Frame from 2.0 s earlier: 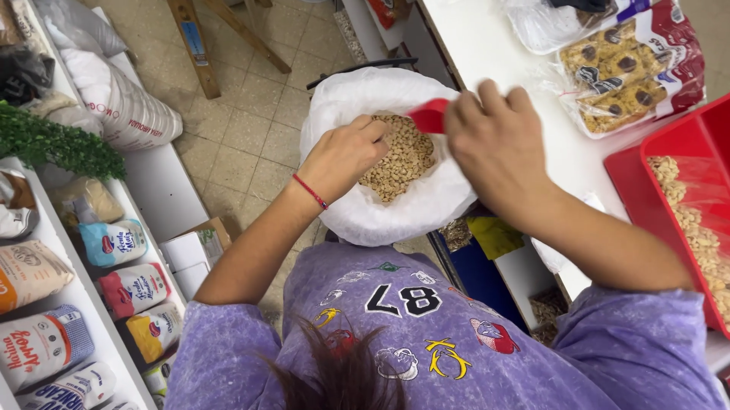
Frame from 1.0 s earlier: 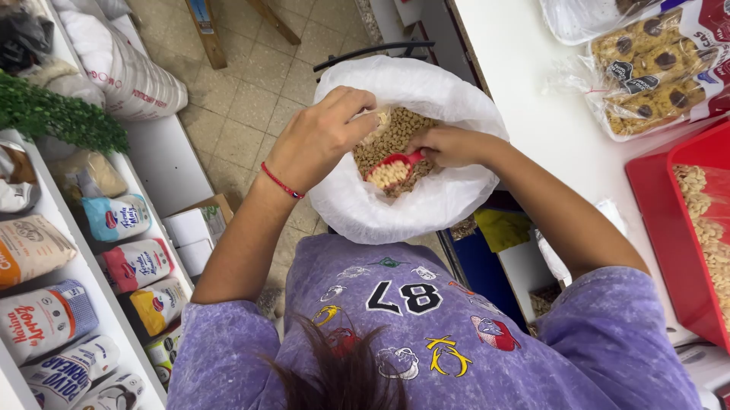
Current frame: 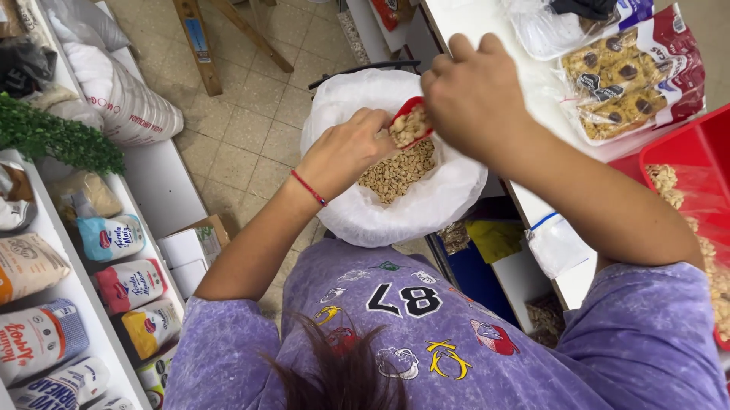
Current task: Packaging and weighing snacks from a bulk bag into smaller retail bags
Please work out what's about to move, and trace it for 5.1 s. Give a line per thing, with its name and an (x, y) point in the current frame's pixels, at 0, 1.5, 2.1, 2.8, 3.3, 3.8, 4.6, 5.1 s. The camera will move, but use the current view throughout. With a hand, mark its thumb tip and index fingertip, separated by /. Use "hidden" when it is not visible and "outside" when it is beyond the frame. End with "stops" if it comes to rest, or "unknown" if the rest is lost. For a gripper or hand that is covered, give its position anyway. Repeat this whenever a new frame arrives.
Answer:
red plastic scoop: (412, 123) (397, 185) (430, 156) (426, 112) (507, 137) (587, 251) outside outside
small clear plastic snack bag: (390, 139) (373, 128) (384, 117) (396, 142) (442, 103) (581, 193) outside outside
left hand: (377, 150)/(382, 137) (370, 110)/(368, 123) (379, 103)/(378, 114) (392, 132)/(397, 131) (467, 72)/(469, 82) (699, 202)/(687, 205) outside outside
right hand: (430, 97)/(447, 100) (416, 170)/(407, 175) (459, 165)/(451, 150) (469, 87)/(471, 104) (442, 167)/(447, 161) (504, 216)/(520, 242) outside outside

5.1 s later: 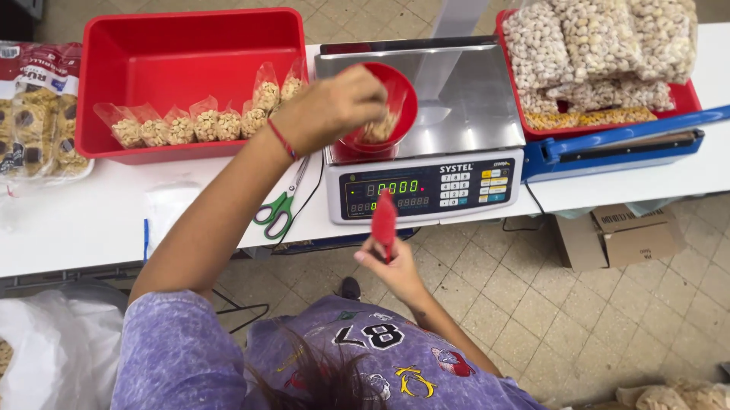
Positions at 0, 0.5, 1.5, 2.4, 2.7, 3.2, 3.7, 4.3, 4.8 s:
red plastic scoop: (384, 223) (552, 201) (61, 338) outside outside outside (277, 235) (387, 121) (368, 106)
small clear plastic snack bag: (382, 118) (371, 127) (371, 127) (371, 127) (371, 127) (371, 127) (371, 127) (367, 124) (358, 120)
left hand: (381, 117)/(374, 117) (327, 188)/(332, 174) outside outside outside outside (214, 225)/(207, 197) (328, 110)/(342, 86) (320, 103)/(333, 79)
right hand: (358, 254)/(372, 257) (509, 208)/(513, 223) (95, 329)/(87, 325) outside outside outside (309, 247)/(304, 225) (414, 136)/(422, 121) (400, 112)/(401, 113)

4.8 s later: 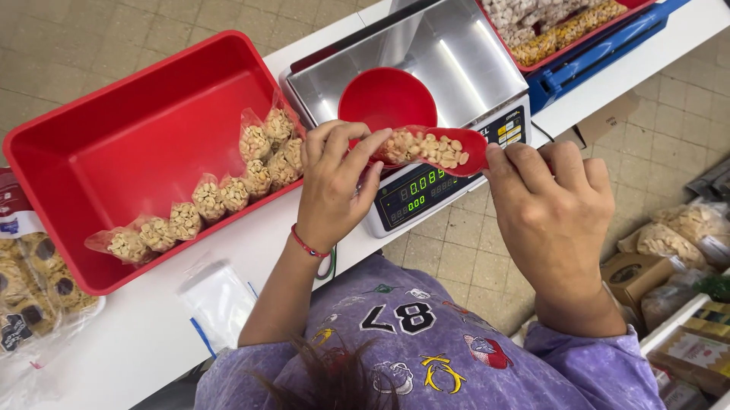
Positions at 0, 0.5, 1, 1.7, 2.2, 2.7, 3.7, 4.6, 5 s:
red plastic scoop: (447, 151) (463, 155) (472, 157) (568, 120) (541, 99) (454, 156) (274, 255) (278, 247) (278, 247)
small clear plastic snack bag: (396, 146) (404, 145) (405, 148) (417, 147) (416, 147) (234, 99) (231, 164) stops
left hand: (377, 158)/(387, 131) (379, 162)/(388, 133) (383, 168)/(386, 137) (441, 188)/(398, 97) (422, 139)/(415, 142) (199, 55)/(178, 60) (205, 302)/(180, 292) (172, 307)/(170, 300) (199, 303)/(193, 299)
right hand: (489, 148)/(493, 150) (491, 157)/(504, 150) (502, 166)/(518, 151) (590, 144)/(601, 128) (568, 115)/(574, 99) (484, 165)/(492, 141) (299, 248)/(291, 239) (211, 296)/(183, 286) (192, 286)/(191, 285)

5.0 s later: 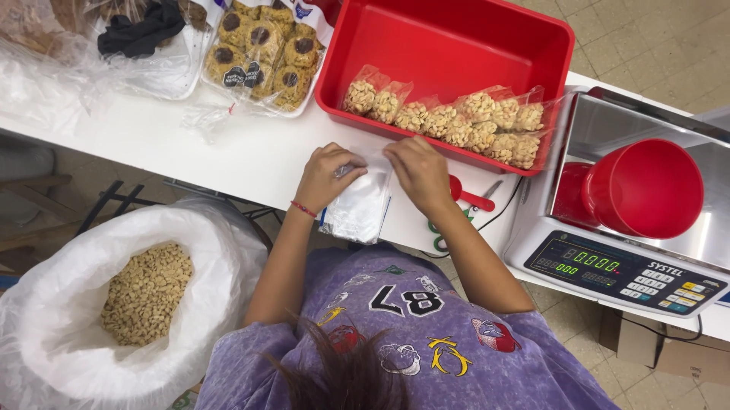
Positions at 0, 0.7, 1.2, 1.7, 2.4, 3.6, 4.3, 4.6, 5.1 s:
red plastic scoop: (457, 190) (457, 190) (457, 190) (457, 190) (457, 190) (154, 293) (181, 280) (189, 276) (153, 264)
small clear plastic snack bag: (367, 177) (436, 203) (446, 269) (467, 332) (451, 284) (182, 393) (212, 355) (212, 355) outside
left hand: (365, 171)/(366, 164) (422, 180)/(430, 185) (451, 247)/(434, 192) (482, 297)/(476, 242) (442, 289)/(435, 281) (180, 391)/(173, 383) (208, 369)/(198, 368) (206, 369)/(197, 367) outside
right hand: (388, 154)/(385, 154) (501, 187)/(462, 185) (478, 242)/(468, 241) (498, 341)/(460, 358) (477, 285)/(484, 276) (176, 301)/(168, 285) (178, 233)/(186, 232) (184, 262)/(183, 257) (179, 251)/(169, 249)

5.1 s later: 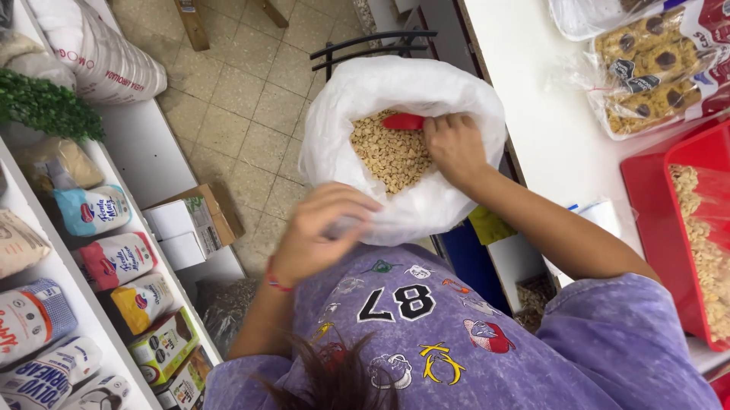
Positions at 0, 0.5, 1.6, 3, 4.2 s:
red plastic scoop: (405, 122) (370, 152) (519, 151) (476, 151) (428, 136)
small clear plastic snack bag: (374, 223) (307, 183) (434, 146) (409, 173) (398, 143)
left hand: (376, 228)/(373, 225) (335, 189)/(333, 189) (409, 159)/(407, 154) (408, 177)/(403, 149) (428, 153)/(406, 110)
right hand: (440, 137)/(435, 127) (397, 155)/(383, 157) (548, 167)/(552, 145) (505, 159)/(504, 143) (479, 134)/(496, 70)

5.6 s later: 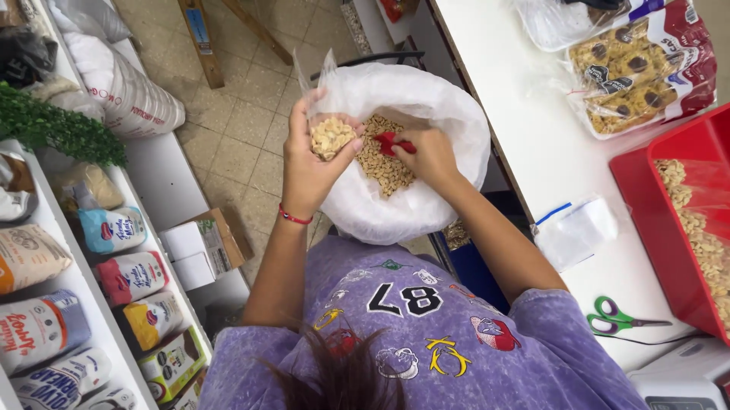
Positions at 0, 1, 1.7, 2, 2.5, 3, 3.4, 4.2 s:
red plastic scoop: (390, 143) (378, 173) (421, 155) (486, 124) (422, 135) (416, 156) (425, 152) (451, 141)
small clear plastic snack bag: (328, 129) (337, 129) (356, 137) (382, 142) (390, 151) (352, 138) (347, 132) (367, 132)
left hand: (360, 143)/(321, 88) (361, 140)/(330, 87) (364, 150)/(357, 97) (379, 158)/(382, 110) (392, 168)/(393, 125) (381, 152)/(361, 116) (377, 148)/(351, 110) (382, 151)/(369, 112)
right hand: (394, 149)/(391, 143) (394, 165)/(373, 175) (447, 165)/(444, 148) (523, 138)/(520, 115) (458, 114)/(466, 121) (457, 163)/(449, 150) (379, 142)/(366, 134) (481, 151)/(475, 134)

